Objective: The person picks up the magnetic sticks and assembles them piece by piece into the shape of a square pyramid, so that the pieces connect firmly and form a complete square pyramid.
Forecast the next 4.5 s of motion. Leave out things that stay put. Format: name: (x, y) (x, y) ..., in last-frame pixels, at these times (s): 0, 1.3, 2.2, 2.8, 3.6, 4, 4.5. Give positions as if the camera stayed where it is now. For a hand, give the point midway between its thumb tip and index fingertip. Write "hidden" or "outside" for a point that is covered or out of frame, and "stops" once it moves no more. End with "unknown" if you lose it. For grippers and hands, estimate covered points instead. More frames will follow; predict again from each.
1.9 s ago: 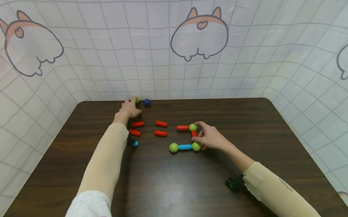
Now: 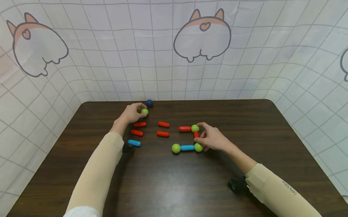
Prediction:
green magnetic ball: (145, 112) (168, 122) (176, 129) (179, 130) stops
left hand: (147, 111) (169, 121) (178, 128) (180, 130) (175, 132) (166, 134) (148, 137)

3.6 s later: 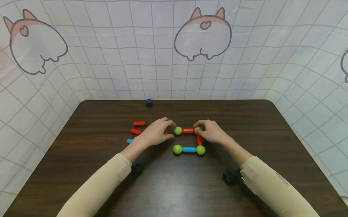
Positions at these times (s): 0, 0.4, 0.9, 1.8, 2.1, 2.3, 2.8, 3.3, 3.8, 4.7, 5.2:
blue magnetic stick: (130, 141) hidden hidden (136, 143) (138, 142) (143, 139) (158, 138) (167, 135) (175, 135) (179, 139) (180, 138)
left hand: (174, 131) (165, 132) (147, 135) (140, 142) (142, 141) (146, 140) (161, 136) (169, 132) (177, 132) (180, 139) (180, 134)

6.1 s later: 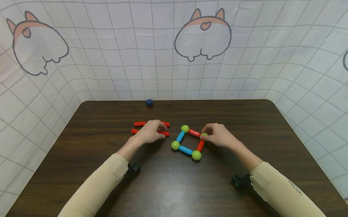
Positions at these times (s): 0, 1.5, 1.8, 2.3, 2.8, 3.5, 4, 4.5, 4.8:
green magnetic ball: (185, 129) (177, 133) (177, 133) (177, 133) (177, 133) (177, 133) (183, 127) (189, 128) (190, 129)
red magnetic stick: (164, 133) (167, 126) (170, 125) (175, 124) (177, 124) (177, 125) (184, 120) (192, 122) (192, 122)
left hand: (166, 132) (168, 127) (171, 126) (175, 125) (177, 124) (175, 126) (169, 129) (165, 131) (158, 130)
right hand: (200, 134) (194, 130) (194, 130) (194, 130) (194, 130) (194, 130) (199, 134) (191, 124) (188, 126)

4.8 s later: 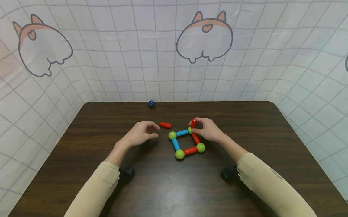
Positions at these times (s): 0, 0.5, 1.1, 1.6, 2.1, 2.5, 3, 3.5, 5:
green magnetic ball: (191, 130) (196, 133) (198, 134) (198, 134) (198, 134) (198, 134) (197, 133) (196, 131) (201, 145)
blue magnetic stick: (182, 133) (187, 134) (189, 134) (188, 133) (188, 133) (188, 133) (188, 133) (188, 133) (195, 138)
red magnetic stick: (194, 124) (199, 126) (201, 128) (201, 127) (201, 128) (200, 127) (200, 126) (200, 125) (206, 140)
red magnetic stick: (138, 132) (138, 132) (140, 133) (147, 128) (161, 123) (171, 123) (177, 123) (177, 120) (187, 124)
left hand: (159, 131) (147, 130) (142, 133) (149, 128) (163, 124) (172, 123) (177, 123) (178, 122) (172, 140)
right hand: (189, 127) (194, 131) (196, 132) (196, 131) (197, 132) (196, 131) (196, 130) (195, 128) (201, 144)

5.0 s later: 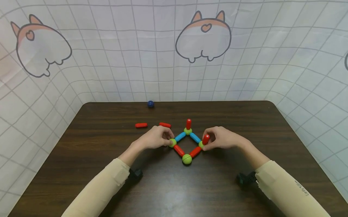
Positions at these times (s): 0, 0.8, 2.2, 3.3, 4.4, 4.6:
magnetic stick and ball frame: (188, 145) (188, 143) (190, 141) (187, 138) stops
red magnetic stick: (189, 124) (195, 124) (201, 125) (199, 122) stops
red magnetic stick: (165, 125) hidden (169, 122) (175, 119) stops
left hand: (173, 141) (175, 132) (170, 122) (176, 119) (175, 120) (172, 120)
right hand: (202, 144) (194, 129) (198, 131) (196, 127) stops

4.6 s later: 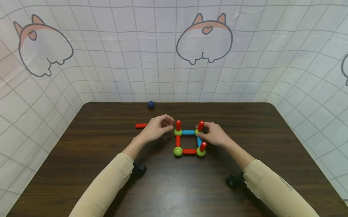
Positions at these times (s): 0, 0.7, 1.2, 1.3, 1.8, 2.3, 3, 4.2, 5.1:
green magnetic ball: (201, 152) (193, 154) (193, 155) (193, 155) (186, 156) (184, 155) (183, 153) (181, 150) (177, 150)
blue magnetic stick: (199, 142) (200, 145) (200, 145) (200, 145) (195, 149) (194, 149) (194, 149) (192, 149) (189, 149)
red magnetic stick: (203, 146) (194, 148) (194, 149) (194, 149) (186, 149) (184, 149) (183, 146) (180, 143) (177, 143)
red magnetic stick: (201, 126) (205, 129) (205, 130) (206, 132) (205, 137) (203, 138) (206, 141) (204, 143) (201, 143)
red magnetic stick: (178, 125) (187, 121) (188, 121) (188, 121) (190, 122) (190, 122) (199, 123) stops
red magnetic stick: (141, 125) (141, 125) (141, 125) (141, 125) (141, 125) hidden hidden (149, 121) (168, 121)
left hand: (173, 124) (167, 124) (165, 124) (165, 124) (164, 124) (161, 123) (154, 122) (151, 123) (170, 123)
right hand: (195, 131) (200, 135) (202, 136) (202, 137) (204, 139) (193, 129) (198, 130) (200, 130) (197, 131)

